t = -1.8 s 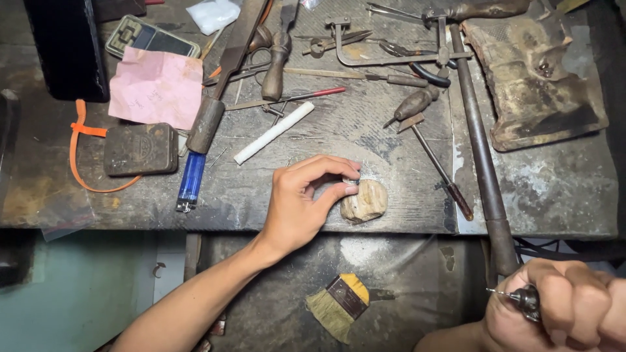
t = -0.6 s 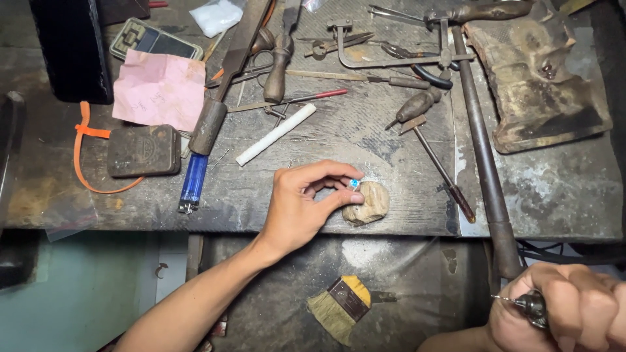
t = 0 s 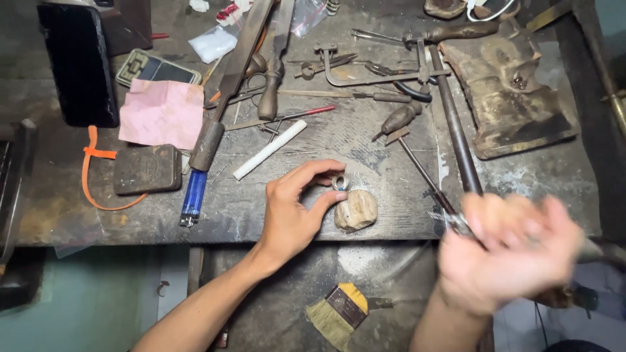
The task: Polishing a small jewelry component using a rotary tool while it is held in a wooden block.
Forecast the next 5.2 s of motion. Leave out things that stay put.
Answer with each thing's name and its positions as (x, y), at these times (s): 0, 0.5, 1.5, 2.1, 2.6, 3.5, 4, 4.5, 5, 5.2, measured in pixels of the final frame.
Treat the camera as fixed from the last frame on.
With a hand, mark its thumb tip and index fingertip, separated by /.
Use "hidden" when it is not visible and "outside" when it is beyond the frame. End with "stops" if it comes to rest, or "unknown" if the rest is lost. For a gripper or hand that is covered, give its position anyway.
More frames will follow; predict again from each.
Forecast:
silver ring with blue stone: (340, 183) (320, 174) (320, 174) (356, 192) (362, 192) stops
silver rotary tool handpiece: (523, 238) (454, 194) (451, 210) (454, 212) (447, 205) (448, 207) (446, 204) (446, 200) (446, 200) (461, 203)
white polishing stick: (270, 150) (273, 146) (286, 160) (269, 155) stops
left hand: (347, 192)/(342, 170) (279, 154)/(273, 140) (293, 168)/(298, 150) (353, 195)/(360, 182) (358, 194)/(357, 191) stops
right hand: (553, 205)/(530, 243) (470, 158)/(453, 190) (484, 179)/(442, 206) (474, 179)/(442, 207) (464, 175)/(433, 197) (456, 175)/(438, 200) (441, 171)/(433, 197) (432, 170)/(431, 194) (429, 169)/(429, 194) (449, 172)/(446, 197)

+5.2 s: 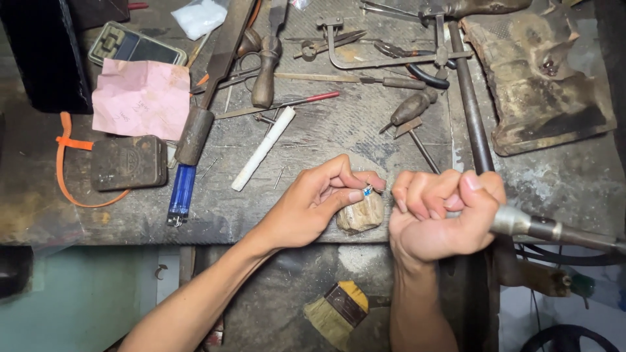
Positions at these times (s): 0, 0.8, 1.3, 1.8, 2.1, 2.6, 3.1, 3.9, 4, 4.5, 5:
silver rotary tool handpiece: (481, 215) (466, 213) (467, 220) (463, 216) (463, 209) (461, 206) (458, 205) (459, 203) stops
right hand: (469, 179)/(464, 207) (457, 178)/(452, 205) (463, 188)/(455, 212) (459, 182)/(450, 208) (453, 173)/(448, 199) (442, 171)/(443, 198) (438, 172)/(441, 198) stops

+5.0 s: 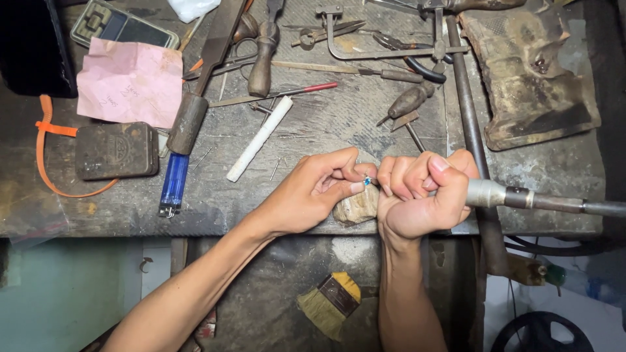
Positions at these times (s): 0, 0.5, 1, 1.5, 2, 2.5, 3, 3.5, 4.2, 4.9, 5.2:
silver ring with blue stone: (367, 181) (366, 181) (363, 183) (316, 206) (313, 207) (313, 207) (313, 207) (313, 207) (336, 198) (365, 188) (367, 186)
silver rotary tool handpiece: (457, 192) (463, 193) (543, 250) (549, 266) (522, 256) (528, 250) (521, 245) (482, 219) (469, 221) (470, 216) (475, 214)
white polishing stick: (259, 139) (259, 139) (259, 139) (259, 139) (259, 139) (259, 139) (259, 139) (310, 165) (350, 203) (252, 148) (252, 148)
left hand: (353, 185)/(349, 189) (362, 183)/(357, 187) (362, 189)/(355, 180) (299, 216)/(325, 199) (431, 275)/(433, 252) (369, 295)/(347, 290) (326, 250)/(345, 237) (305, 189)/(310, 175) (343, 217)/(347, 204) (362, 189)/(379, 169) (364, 187)/(377, 174)
right hand: (434, 162)/(437, 187) (443, 161)/(443, 187) (546, 225)/(524, 252) (565, 243)/(548, 271) (526, 230)/(516, 258) (534, 224)/(524, 248) (526, 219)/(518, 245) (498, 178)/(478, 220) (487, 180)/(461, 220) (493, 179)/(459, 218) (491, 178)/(462, 208)

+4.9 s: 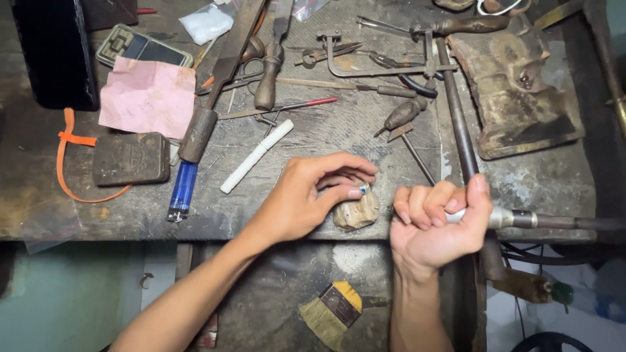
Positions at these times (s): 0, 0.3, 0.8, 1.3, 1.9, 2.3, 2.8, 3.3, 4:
silver rotary tool handpiece: (462, 215) (466, 213) (461, 211) (457, 213) (455, 209) (454, 210) (456, 209) (504, 234) (542, 269)
left hand: (360, 191)/(376, 172) (362, 189)/(374, 178) (370, 194)/(370, 187) (370, 195)/(358, 193) (369, 191)/(349, 195) (370, 190)/(345, 193) (369, 190)/(362, 194) (365, 190)/(367, 180) (363, 193)/(361, 169)
right hand: (481, 180)/(451, 217) (479, 179)/(454, 207) (470, 178)/(449, 200) (466, 181)/(445, 203) (444, 177)/(437, 201) (442, 182)/(436, 204) (450, 187)/(447, 204) (505, 214)/(489, 230) (561, 253)/(541, 266)

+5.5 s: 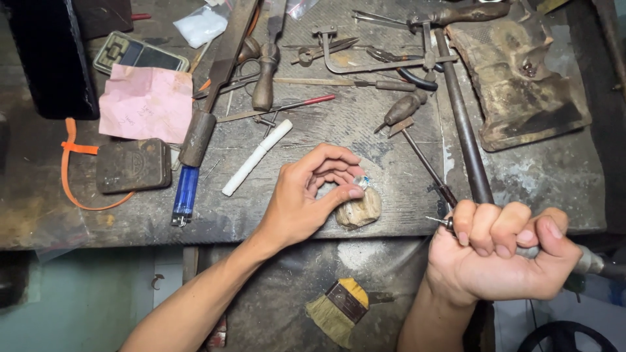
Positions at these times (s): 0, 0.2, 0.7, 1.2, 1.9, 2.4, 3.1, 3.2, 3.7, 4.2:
silver ring with blue stone: (363, 182) (362, 182) (357, 181) (354, 186) (348, 177) (326, 178) stops
left hand: (363, 193)/(357, 164) (363, 193)/(355, 166) (362, 192)/(355, 163) (367, 199)/(357, 170) (354, 188)/(356, 163) (308, 194)/(328, 187) (313, 212)/(305, 176) (310, 212)/(296, 171) (353, 322)/(353, 278) (345, 292)/(353, 255)
right hand: (546, 230)/(530, 244) (549, 230)/(525, 245) (550, 226)/(527, 242) (546, 221)/(524, 236) (556, 222)/(536, 236) (551, 222)/(530, 236) (552, 221)/(531, 234) (548, 220)/(530, 233) (551, 220)/(535, 231) (549, 219)/(529, 234)

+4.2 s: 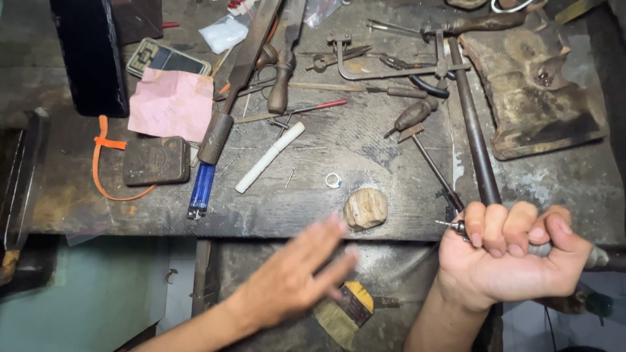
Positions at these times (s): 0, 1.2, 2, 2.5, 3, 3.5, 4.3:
silver ring with blue stone: (334, 180) (334, 180) (334, 180) (368, 188) (373, 191) (373, 189) (377, 188)
silver rotary tool handpiece: (538, 247) (493, 229) (494, 226) (503, 225) (484, 217) (462, 210) (460, 211)
white polishing stick: (270, 156) (372, 219) (293, 160) (269, 153) stops
left hand: (350, 292)/(358, 252) (375, 224)/(374, 220) (296, 164)/(290, 157) (358, 187)/(378, 164) (368, 192)/(369, 194) (368, 190)/(370, 190) (372, 186)/(360, 191)
right hand: (557, 226)/(536, 240) (505, 197)/(486, 226) (513, 195)/(486, 221) (521, 195)/(494, 221) (504, 186)/(473, 215) (474, 180)/(449, 205) (468, 180)/(449, 203)

